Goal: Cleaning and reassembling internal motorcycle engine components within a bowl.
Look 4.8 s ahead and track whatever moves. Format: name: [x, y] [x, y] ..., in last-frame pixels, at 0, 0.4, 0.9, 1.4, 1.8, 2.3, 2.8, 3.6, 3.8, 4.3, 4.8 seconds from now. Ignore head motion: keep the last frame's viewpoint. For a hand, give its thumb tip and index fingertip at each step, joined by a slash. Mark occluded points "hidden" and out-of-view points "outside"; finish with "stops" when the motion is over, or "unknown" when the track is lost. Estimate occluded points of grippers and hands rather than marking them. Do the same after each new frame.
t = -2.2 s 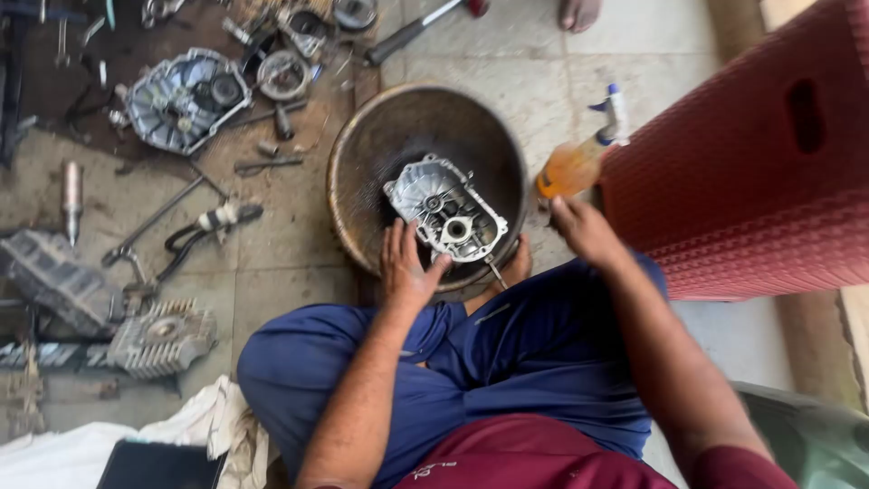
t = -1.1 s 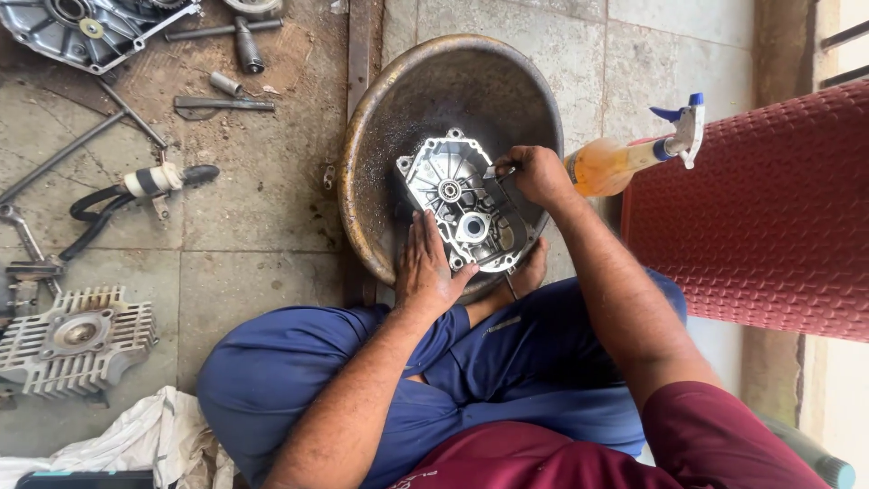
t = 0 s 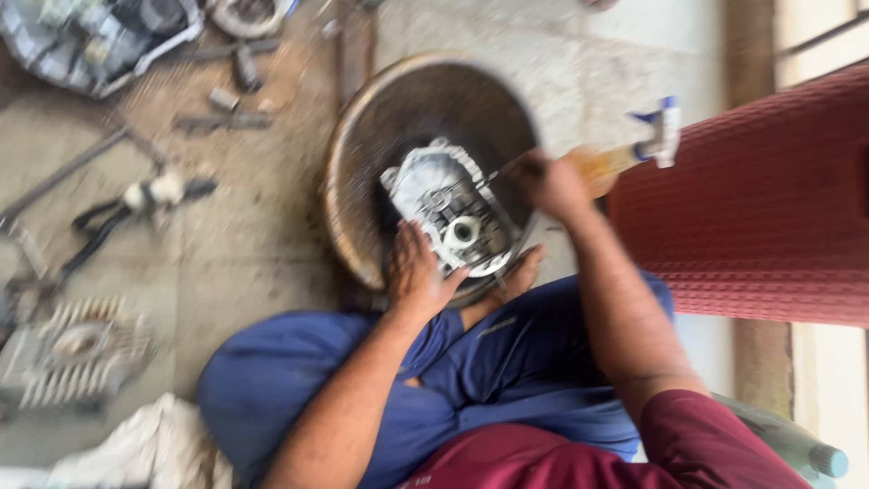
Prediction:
small flat metal scraper blade: [497, 174] [511, 189] [507, 184] [497, 205] [502, 209] [502, 211] [520, 157] [499, 171] [495, 172] [495, 175] [496, 179]
left hand: [470, 271]/[415, 220] [467, 271]/[417, 220] [466, 281]/[424, 224] [469, 279]/[428, 222] [469, 280]/[429, 222] [469, 285]/[453, 235] [462, 288]/[428, 231] [472, 254]/[449, 201] [473, 264]/[453, 220] [463, 267]/[456, 253] [465, 267]/[457, 253]
right hand: [518, 174]/[521, 167] [522, 189]/[516, 178] [518, 193]/[507, 183] [509, 209]/[509, 200] [505, 211]/[507, 203] [507, 215]/[509, 206] [529, 182]/[526, 184] [502, 173]/[505, 171] [499, 173]/[504, 171] [498, 175]/[503, 170] [504, 181]/[509, 177]

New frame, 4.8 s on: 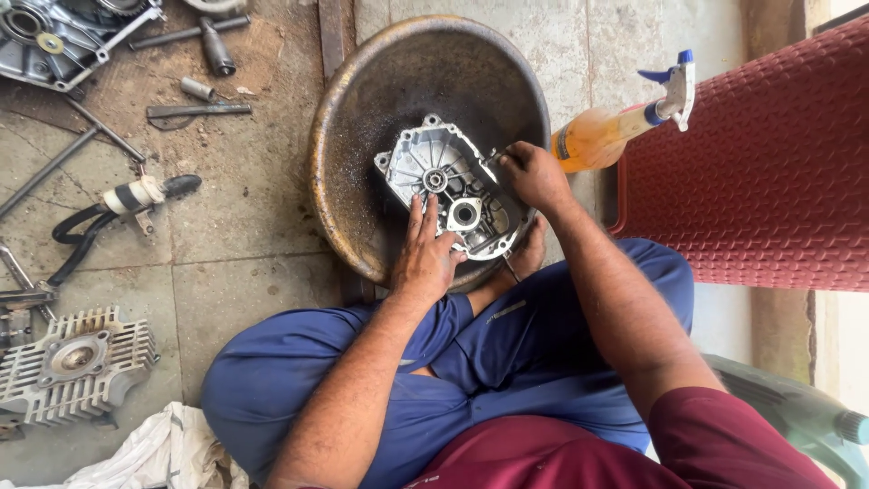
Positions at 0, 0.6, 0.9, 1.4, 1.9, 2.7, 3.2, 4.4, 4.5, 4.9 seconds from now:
right hand: [502, 161]/[508, 155] [495, 154]/[499, 146] [494, 159]/[500, 153] [504, 164]/[509, 158] [496, 177]/[502, 171] [493, 181]/[492, 169] [490, 174]/[490, 162] [491, 171]/[494, 162] [488, 166]/[493, 159] [511, 149]/[512, 146]

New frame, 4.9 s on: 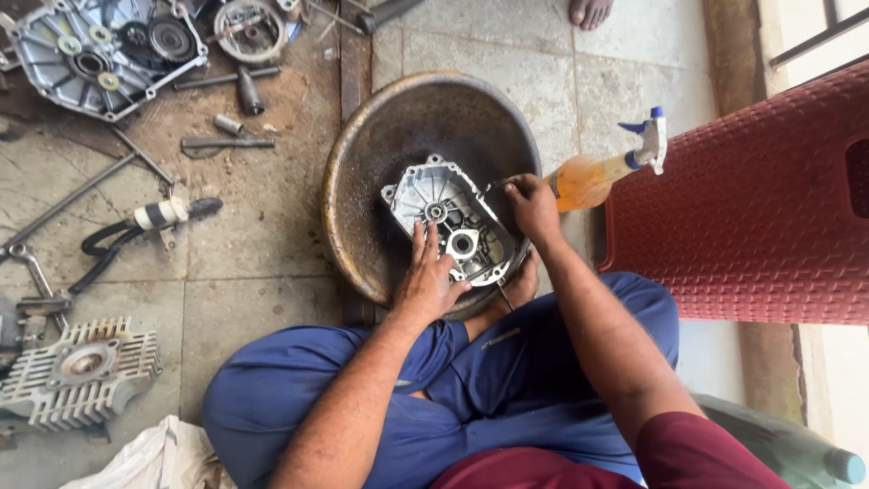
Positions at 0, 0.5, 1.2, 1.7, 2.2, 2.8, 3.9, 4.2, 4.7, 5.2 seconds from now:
small flat metal scraper blade: [500, 183] [485, 187] [489, 192] [493, 195] [488, 194] [497, 184] [489, 178] [476, 164] [482, 173] hidden
right hand: [508, 186]/[509, 184] [488, 185]/[485, 179] [495, 192]/[488, 184] [496, 199]/[491, 189] [490, 197]/[492, 192] [496, 175]/[497, 184] [492, 184]/[486, 175] [476, 167]/[472, 160] [483, 176]/[480, 169] [522, 169]/[523, 158]

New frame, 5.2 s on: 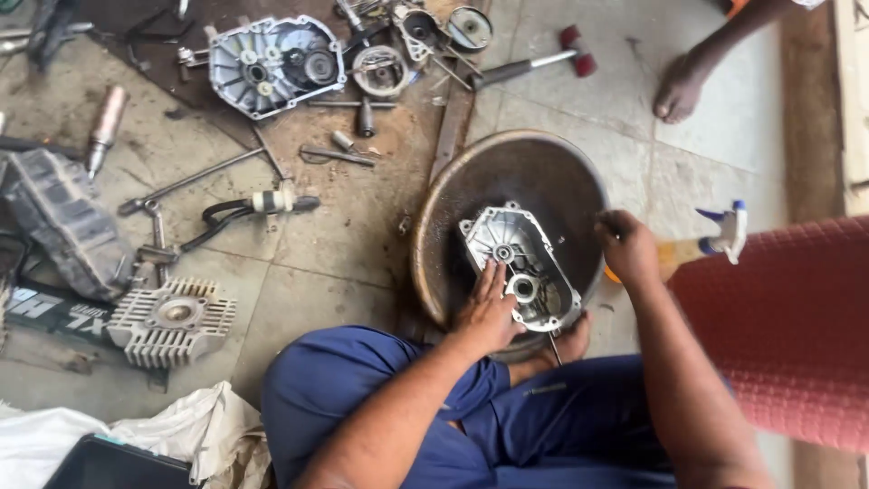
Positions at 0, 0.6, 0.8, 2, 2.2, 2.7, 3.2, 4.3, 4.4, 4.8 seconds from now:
left hand: [521, 329]/[510, 303] [523, 324]/[513, 289] [521, 321]/[509, 286] [520, 331]/[513, 292] [520, 331]/[511, 293] [519, 307]/[509, 278] [501, 280]/[457, 241] [506, 293]/[466, 258] stops
right hand: [594, 225]/[596, 215] [549, 255]/[554, 249] [484, 304]/[478, 272] [568, 277]/[571, 272] [565, 280]/[566, 274] [594, 261]/[595, 255] [578, 235]/[583, 214] [485, 232]/[488, 226] [489, 227]/[492, 223] [503, 230]/[501, 225]

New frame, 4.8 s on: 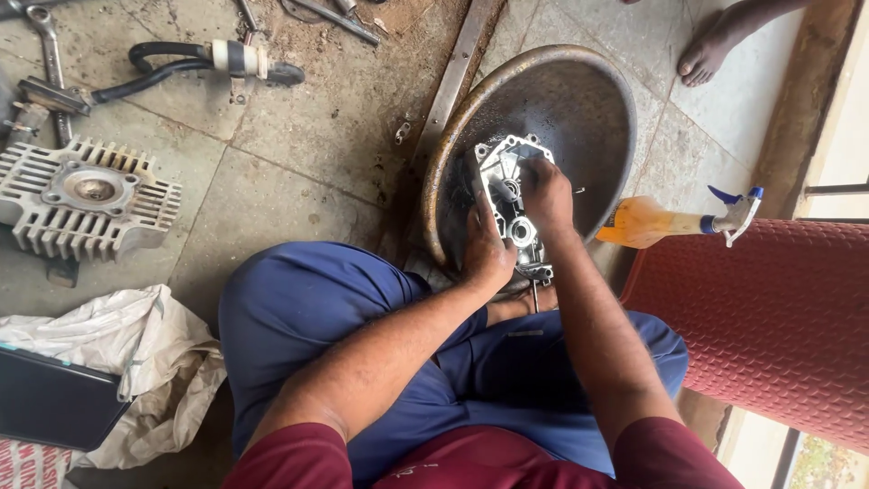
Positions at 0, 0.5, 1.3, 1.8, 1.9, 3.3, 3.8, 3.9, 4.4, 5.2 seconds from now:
right hand: [526, 170]/[524, 164] [496, 183]/[505, 180] [516, 157]/[521, 158] [515, 161]/[518, 161] [506, 173]/[515, 170] [513, 157]/[519, 158] [502, 168]/[510, 167] [521, 152]/[528, 156] [524, 147]/[531, 151] [508, 154]/[519, 153]

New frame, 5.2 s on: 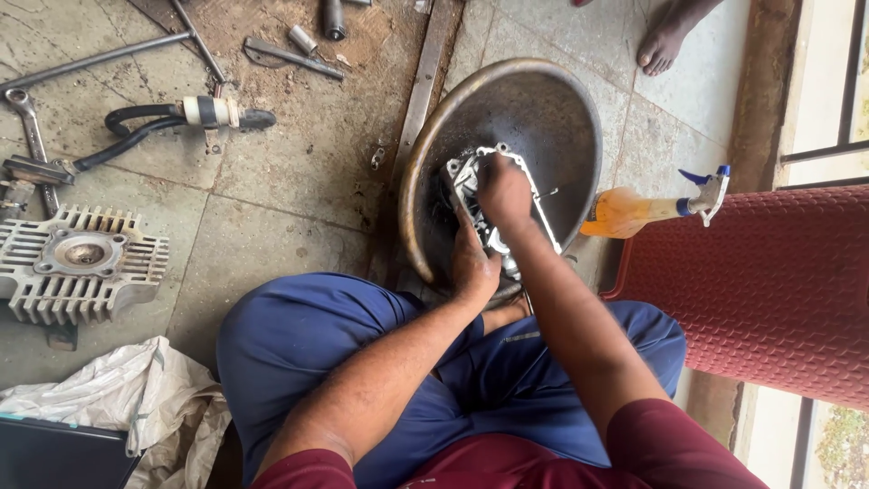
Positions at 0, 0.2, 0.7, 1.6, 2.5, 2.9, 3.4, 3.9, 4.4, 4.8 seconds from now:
small flat metal scraper blade: hidden hidden hidden [576, 243] [537, 243] [522, 205] hidden hidden hidden hidden
left hand: [499, 249]/[455, 208] [501, 249]/[457, 207] [490, 247]/[461, 203] [481, 240]/[446, 197] [485, 197]/[446, 144] [474, 210]/[433, 166] [479, 217]/[437, 173] [479, 214]/[440, 171] [476, 216]/[440, 169] [472, 216]/[434, 170]
right hand: [482, 167]/[492, 164] [491, 170]/[497, 167] [495, 165]/[495, 165] [591, 252]/[581, 238] [536, 260]/[539, 256] [523, 221]/[526, 209] [492, 152]/[496, 140] [487, 160]/[492, 155] [483, 168]/[489, 160] [493, 162]/[496, 152]

